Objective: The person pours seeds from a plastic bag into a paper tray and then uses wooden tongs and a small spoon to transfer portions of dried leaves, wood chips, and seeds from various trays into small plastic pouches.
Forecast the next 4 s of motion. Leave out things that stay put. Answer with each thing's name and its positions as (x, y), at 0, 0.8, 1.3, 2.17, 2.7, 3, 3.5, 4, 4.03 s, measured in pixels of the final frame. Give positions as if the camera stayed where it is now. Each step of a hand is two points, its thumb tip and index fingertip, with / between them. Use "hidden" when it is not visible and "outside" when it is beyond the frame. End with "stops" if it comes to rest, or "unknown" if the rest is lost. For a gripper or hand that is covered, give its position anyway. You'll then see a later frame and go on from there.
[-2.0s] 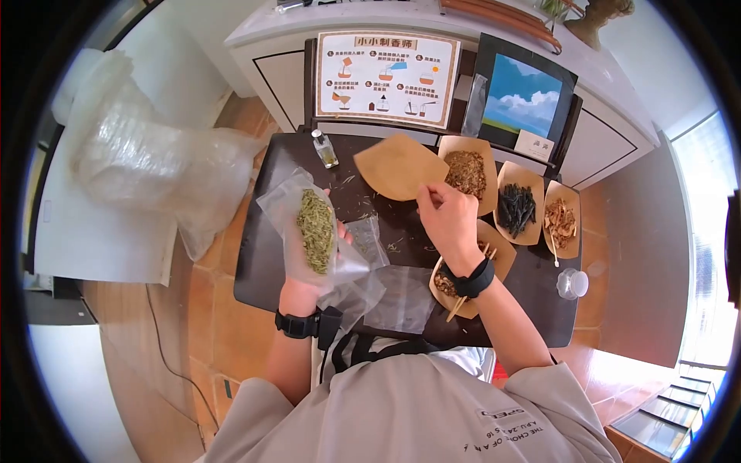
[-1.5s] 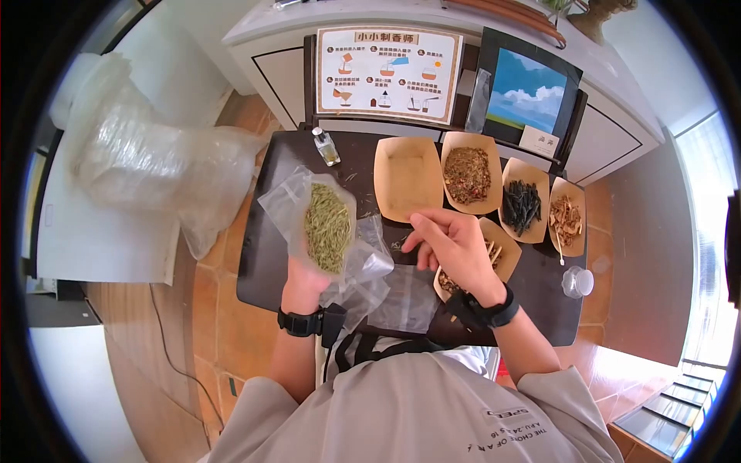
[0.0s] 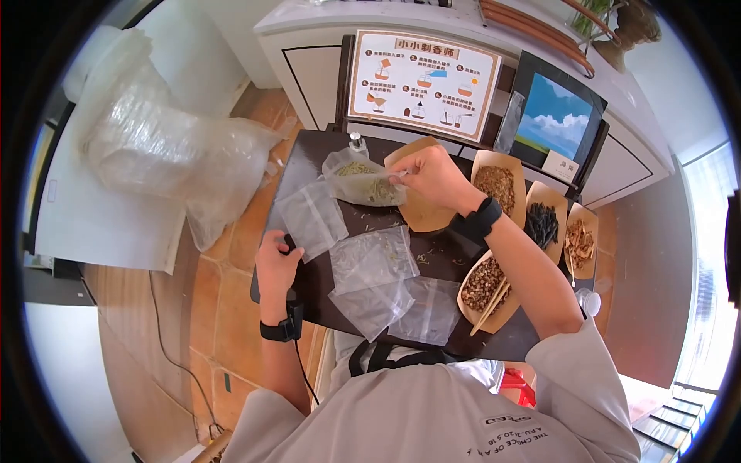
frosted plastic pouch with small label: (311, 219) (311, 219) (315, 225) (290, 261) (373, 264) (328, 272) (339, 276) stops
left hand: (302, 254)/(282, 235) (324, 227)/(307, 193) (316, 228)/(297, 189) (234, 248)/(236, 232) (294, 245)/(301, 230) (274, 260)/(281, 250) (284, 260)/(290, 249) stops
right hand: (400, 179)/(390, 172) (395, 179)/(395, 172) (459, 233)/(459, 234) (442, 229)/(449, 233) (430, 193)/(431, 187) (426, 190)/(433, 184) (394, 231)/(393, 229) (393, 231)/(391, 215) (395, 231)/(393, 214)

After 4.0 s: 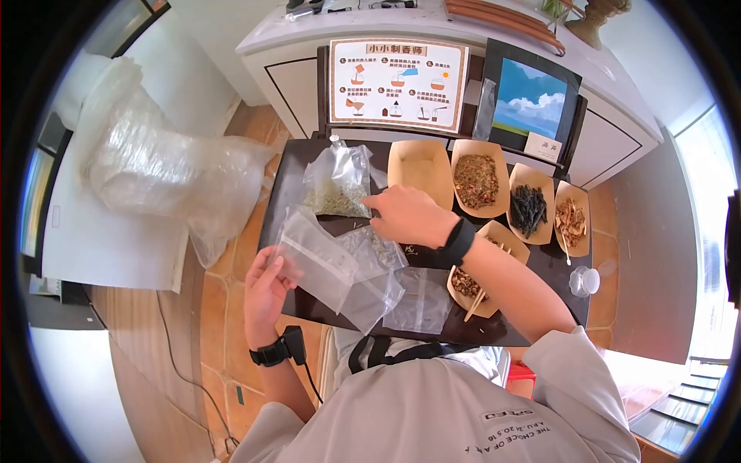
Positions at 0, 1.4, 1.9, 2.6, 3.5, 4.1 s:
frosted plastic pouch with small label: (316, 259) (492, 266) (490, 266) (477, 270) (398, 263) (454, 270)
left hand: (276, 258)/(280, 248) (469, 262)/(467, 238) (456, 248)/(468, 242) (441, 245)/(457, 241) (371, 243)/(399, 249) (409, 239)/(435, 250)
right hand: (378, 223)/(376, 208) (526, 283)/(526, 273) (523, 285)/(509, 269) (492, 284)/(489, 274) (527, 280)/(523, 268) (509, 297)/(506, 284)

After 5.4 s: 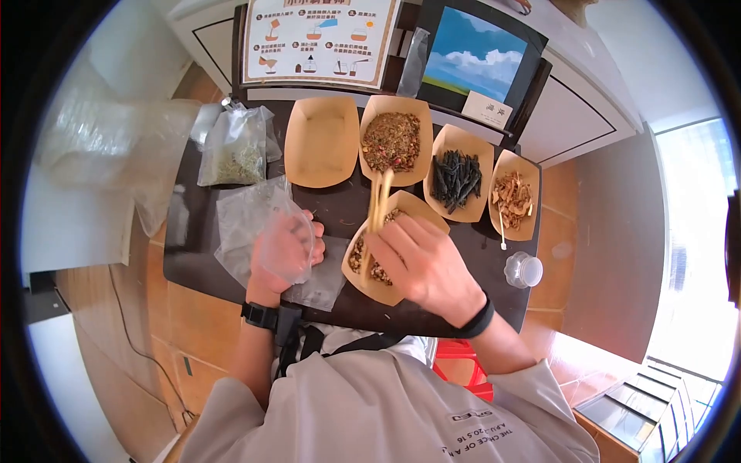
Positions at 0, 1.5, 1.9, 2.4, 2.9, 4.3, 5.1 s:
frosted plastic pouch with small label: (287, 243) (299, 238) (300, 241) (306, 247) (307, 250) (336, 240) (331, 241)
wooden tongs: (376, 220) (319, 155) stops
small long-handled spoon: (501, 227) (503, 212) (519, 219) (440, 255) (432, 254) (432, 257) (418, 256)
left hand: (276, 214)/(307, 214) (286, 215)/(311, 212) (291, 213)/(321, 213) (294, 214)/(322, 216) (295, 214)/(324, 216) (296, 218)/(333, 217) (298, 214)/(332, 213)
right hand: (386, 263)/(375, 239) (508, 245)/(508, 234) (534, 242)/(534, 233) (447, 263)/(444, 253) (449, 264)/(448, 256) (453, 271)/(448, 280) (445, 258)/(431, 278)

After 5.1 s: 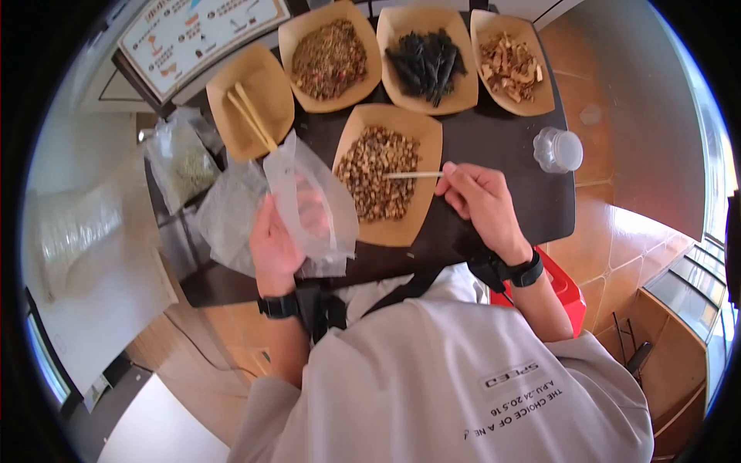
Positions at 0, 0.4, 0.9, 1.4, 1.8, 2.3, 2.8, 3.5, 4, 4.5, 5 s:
frosted plastic pouch with small label: (310, 199) (308, 197) (311, 196) (309, 206) (307, 218) (310, 212) stops
small long-handled spoon: (413, 175) (412, 176) (417, 172) (442, 159) (412, 185) (421, 181) (360, 213) (407, 189) (413, 182) (441, 163) (411, 190)
right hand: (448, 165)/(441, 196) (453, 164)/(447, 195) (470, 160)/(463, 193) (494, 172)/(489, 189) (447, 178)/(446, 208) (469, 169)/(468, 202) (412, 214)/(417, 227) (443, 181)/(441, 211) (470, 169)/(470, 204) (491, 171)/(487, 196) (456, 178)/(453, 211)

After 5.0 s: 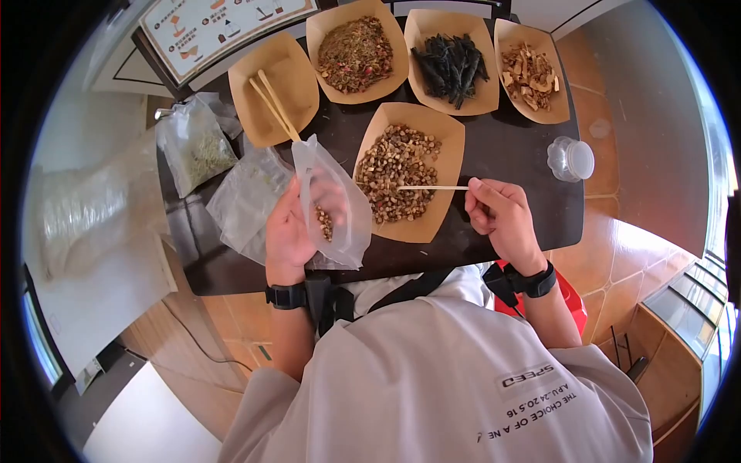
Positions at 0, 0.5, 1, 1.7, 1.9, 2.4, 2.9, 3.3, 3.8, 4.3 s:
small long-handled spoon: (431, 188) (398, 202) (441, 187) (433, 192) (380, 209) (426, 194) (440, 186) (430, 188) (427, 195) (393, 212)
right hand: (475, 179)/(471, 210) (463, 191)/(456, 225) (478, 191)/(476, 215) (496, 180)/(489, 214) (438, 213)/(435, 222) (460, 191)/(456, 219) (497, 180)/(490, 213) (491, 209)/(483, 220) (468, 190)/(464, 221) (452, 213)/(452, 237)

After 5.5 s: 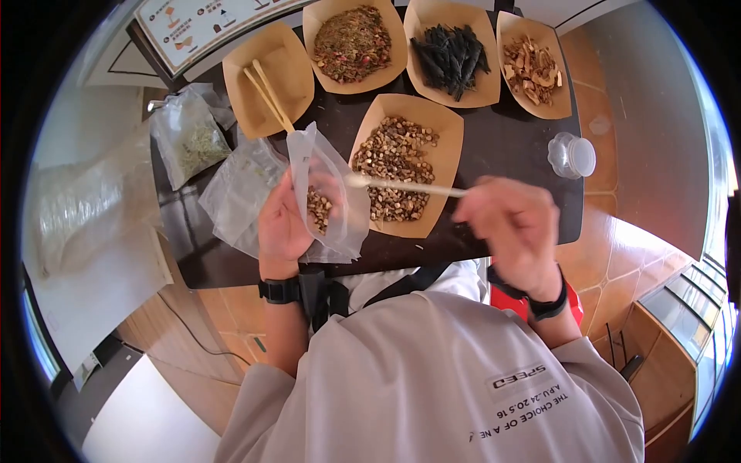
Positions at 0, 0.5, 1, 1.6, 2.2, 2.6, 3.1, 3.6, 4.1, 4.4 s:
frosted plastic pouch with small label: (326, 192) (328, 190) (328, 190) (334, 191) (337, 191) (345, 199) (340, 205) (348, 202) (358, 212) (337, 211)
small long-handled spoon: (409, 186) (422, 187) (399, 200) (429, 193) (444, 189) (455, 181) (447, 201) (408, 217) (437, 208) (451, 204)
left hand: (276, 176)/(311, 157) (276, 175)/(313, 157) (275, 177)/(310, 157) (284, 177)/(319, 164) (280, 177)/(322, 159) (286, 182)/(327, 161) (282, 192)/(327, 177) (288, 190)/(330, 175) (316, 182)/(352, 188) (297, 190)/(331, 187)
right hand: (476, 202)/(464, 214) (464, 182)/(459, 212) (464, 196)/(461, 229) (464, 189)/(458, 218) (501, 184)/(492, 220) (510, 197)/(502, 217) (485, 195)/(482, 227) (464, 222)/(463, 240) (469, 211)/(460, 237) (498, 206)/(487, 238)

